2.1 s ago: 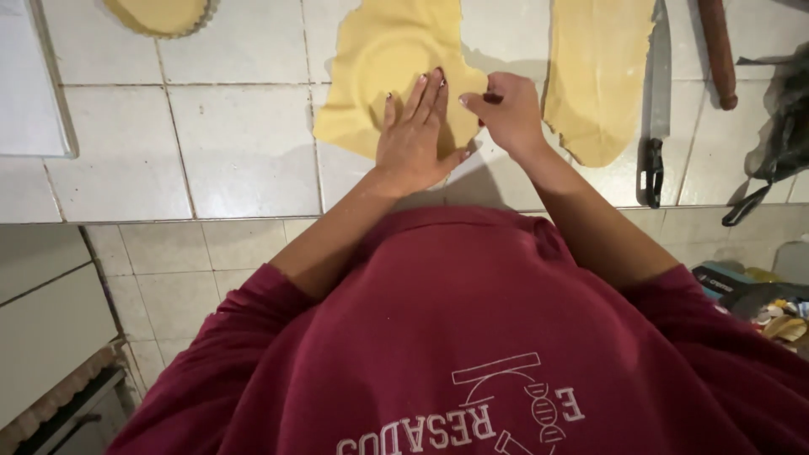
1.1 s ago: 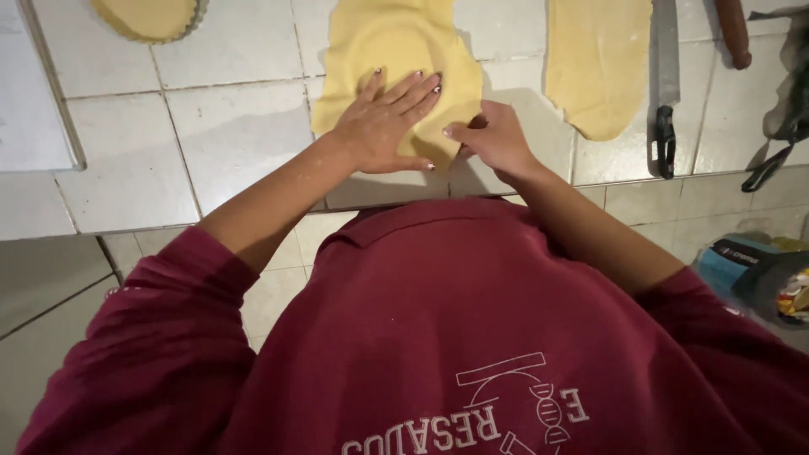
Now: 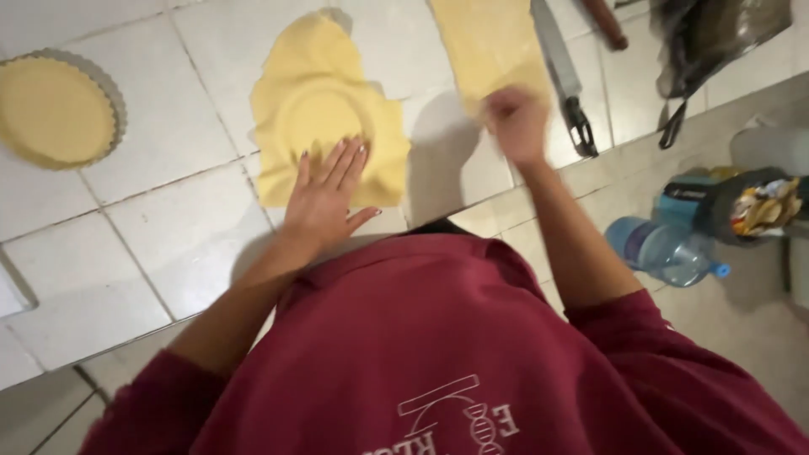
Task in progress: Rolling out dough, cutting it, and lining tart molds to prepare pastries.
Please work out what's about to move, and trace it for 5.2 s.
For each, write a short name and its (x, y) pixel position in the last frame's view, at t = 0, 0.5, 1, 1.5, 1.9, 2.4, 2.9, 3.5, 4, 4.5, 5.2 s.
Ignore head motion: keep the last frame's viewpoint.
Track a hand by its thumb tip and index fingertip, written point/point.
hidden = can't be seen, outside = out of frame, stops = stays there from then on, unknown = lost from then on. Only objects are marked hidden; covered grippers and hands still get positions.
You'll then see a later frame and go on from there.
wooden rolling pin: (597, 13) outside (335, 205) (345, 199) (338, 148) (356, 206) (359, 205) (323, 121) (309, 75) (294, 62) (294, 88)
fluted tart mold lined with dough: (324, 121) (324, 121) (324, 121) (324, 121) (324, 121) (324, 121) (324, 121) (324, 121) (324, 121) (324, 121) (327, 161)
left hand: (379, 212)/(362, 147) (342, 187)/(327, 149) (327, 205)/(292, 167) (325, 200)/(280, 157) (304, 111)/(247, 78) (355, 234)/(292, 186) (320, 218)/(312, 201) (298, 116)/(235, 67) (305, 72)/(220, 14) (265, 60)/(184, 10) (324, 162)/(288, 146)
right hand: (492, 105)/(491, 103) (638, 20)/(636, 2) (423, 185)/(409, 168) (419, 174)/(416, 137) (393, 90)/(414, 32) (421, 193)/(431, 150) (438, 182)/(429, 164) (386, 93)/(384, 16) (355, 46)/outside (353, 16)/outside (397, 140)/(397, 121)

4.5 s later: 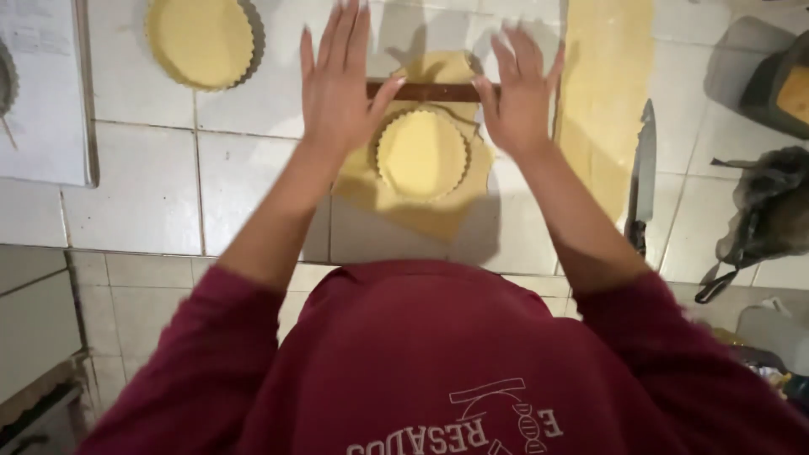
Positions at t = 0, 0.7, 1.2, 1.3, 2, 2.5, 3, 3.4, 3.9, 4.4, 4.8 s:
wooden rolling pin: (432, 91) (412, 107) stops
fluted tart mold lined with dough: (421, 153) (416, 173) (426, 208) (430, 220) (420, 253) (407, 272) (408, 289) (402, 301) (399, 292) (399, 283) (393, 290)
left hand: (397, 77)/(360, 11) (392, 178)/(368, 151) (397, 199)/(380, 168) (390, 198)/(379, 174) (375, 207)/(368, 195) (377, 210)/(374, 192) (400, 214)/(394, 199) (412, 227)/(406, 213) (396, 223)/(394, 203) (384, 216)/(382, 198) (388, 228)/(378, 197)
right hand: (478, 78)/(494, 39) (462, 189)/(468, 174) (487, 195)/(491, 175) (482, 196)/(490, 173) (477, 195)/(489, 192) (452, 211)/(475, 199) (448, 212)/(456, 207) (434, 216)/(441, 209) (439, 208)/(447, 204) (440, 203)/(453, 200) (443, 193)/(452, 190)

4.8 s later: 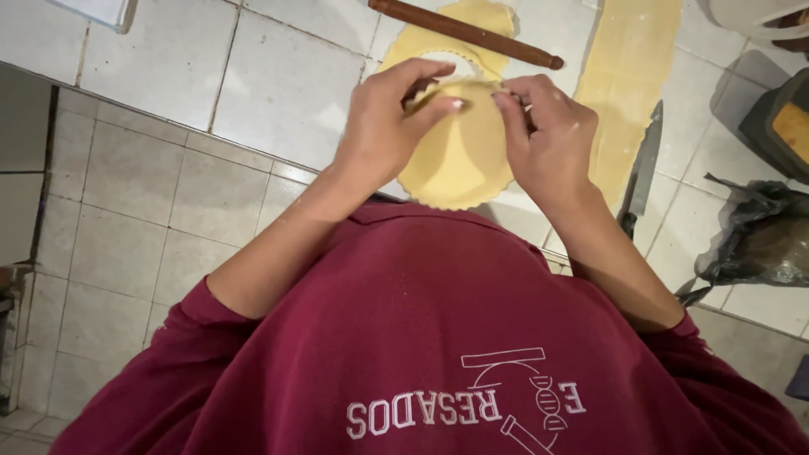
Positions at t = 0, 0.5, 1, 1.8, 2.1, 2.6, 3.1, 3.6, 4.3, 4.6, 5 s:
fluted tart mold lined with dough: (458, 144) (461, 149) (459, 150) (460, 151) (464, 145) (463, 139) (459, 136) (465, 138) (474, 127) (471, 133) (475, 126)
left hand: (455, 97)/(452, 66) (462, 108)/(460, 68) (462, 106)/(460, 74) (458, 95)/(467, 83) (452, 92)/(457, 75) (455, 89)/(464, 68) (455, 93)/(460, 69) (461, 87)/(466, 68) (461, 86)/(464, 58) (466, 94)/(467, 53) (460, 85)/(463, 49)
right hand: (497, 92)/(508, 89) (496, 93)/(504, 93) (491, 94)/(500, 88) (479, 95)/(490, 76) (504, 86)/(514, 86) (506, 82)/(513, 77) (488, 92)/(507, 73) (482, 92)/(490, 68) (510, 80)/(513, 68) (498, 83)/(506, 69) (527, 79)/(527, 64)

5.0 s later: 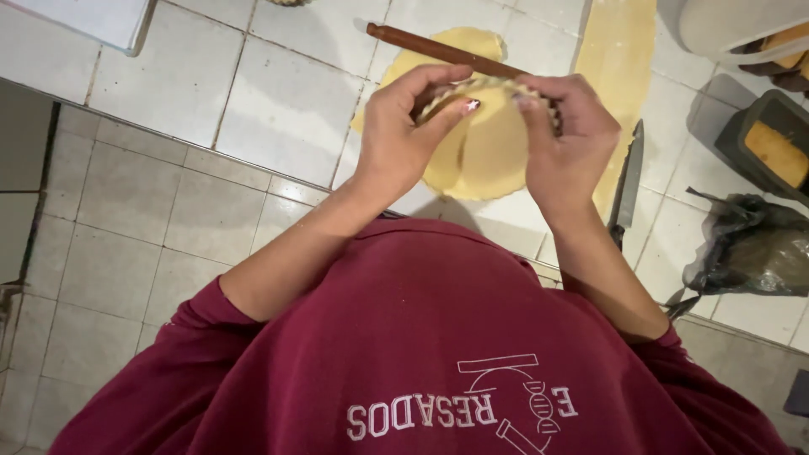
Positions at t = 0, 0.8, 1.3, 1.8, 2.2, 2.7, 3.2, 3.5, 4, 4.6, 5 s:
wooden rolling pin: (458, 57) (458, 57) (458, 57) (498, 45) (493, 64) (671, 164) (687, 115) stops
fluted tart mold lined with dough: (483, 139) (442, 119) outside outside stops
irregular dough sheet: (417, 61) (417, 61) (417, 61) (417, 61) (476, 141) (463, 101) outside outside outside (486, 9) outside
pile of dough scraps: hidden hidden outside outside outside outside outside outside outside (506, 34) outside
left hand: (465, 103)/(467, 70) (403, 110)/(411, 106) (384, 30)/(379, 22) (389, 104)/(387, 91) (406, 114)/(397, 91) (418, 83)/(398, 88) (522, 23)/(532, 13) (487, 11)/(499, 8) outside/(476, 8) (470, 80)/(430, 45) outside
right hand: (526, 98)/(526, 84) (489, 109)/(482, 101) outside (506, 63)/(512, 46) (498, 86)/(505, 67) (658, 190)/(670, 190) (628, 38)/(642, 26) outside unknown

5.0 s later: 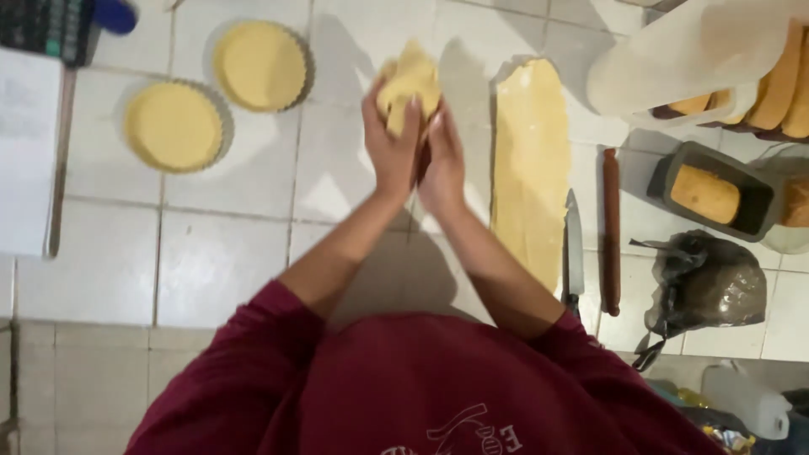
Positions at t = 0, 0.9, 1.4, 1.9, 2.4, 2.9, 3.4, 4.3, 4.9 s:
wooden rolling pin: (611, 233) (611, 233) (611, 233) (592, 188) (408, 210) (369, 261) (366, 244) (377, 252) (372, 249)
black-handled kitchen knife: (573, 259) (563, 208) (571, 206) (559, 233) (559, 233) (559, 233) (559, 233) (559, 233) (452, 178)
long dough strip: (530, 179) hidden hidden hidden (348, 176) (378, 188) stops
right hand: (442, 116)/(430, 89) (554, 260)/(572, 250) (575, 239)/(597, 233) (591, 240)/(602, 233) (462, 242)/(463, 225) (411, 271)/(413, 241) (406, 244)/(432, 201) (475, 260)/(478, 236) (491, 202)/(489, 196)

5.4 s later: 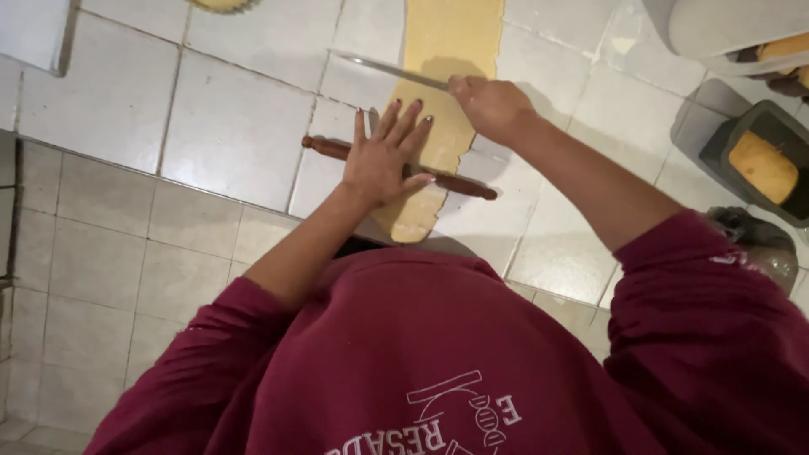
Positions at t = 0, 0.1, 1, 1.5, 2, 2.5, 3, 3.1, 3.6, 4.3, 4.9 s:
wooden rolling pin: (399, 168) (400, 167) (388, 161) (380, 149) (380, 149) (380, 149) (389, 155) (415, 171) (532, 162) (538, 152) (632, 121)
black-handled kitchen knife: (423, 81) (438, 84) (494, 113) (602, 191) (641, 200) (667, 209) stops
long dough strip: (442, 101) (442, 101) (428, 149) (405, 142) (405, 142) (403, 149) (419, 149) (417, 148) (392, 58) (405, 93) (486, 118)
cut piece of dough: hidden hidden (476, 49) (476, 49) (526, 46) (632, 74) stops
left hand: (433, 181)/(427, 119) (434, 181)/(429, 118) (435, 183)/(438, 119) (436, 70)/(429, 36) outside (460, 85)/(461, 49) (463, 118)/(455, 94) (468, 118)/(458, 95) (359, 113)/(354, 127) (418, 28)/(401, 12) (455, 123)/(425, 115)
right hand: (469, 99)/(462, 89) (474, 97)/(474, 96) (525, 134)/(524, 129) (606, 210)/(614, 208) (617, 233)/(645, 227) (549, 184)/(565, 170) (457, 200)/(465, 181) (478, 210)/(481, 196) (559, 224)/(573, 211) (557, 217)/(572, 207) (615, 213)/(629, 206)

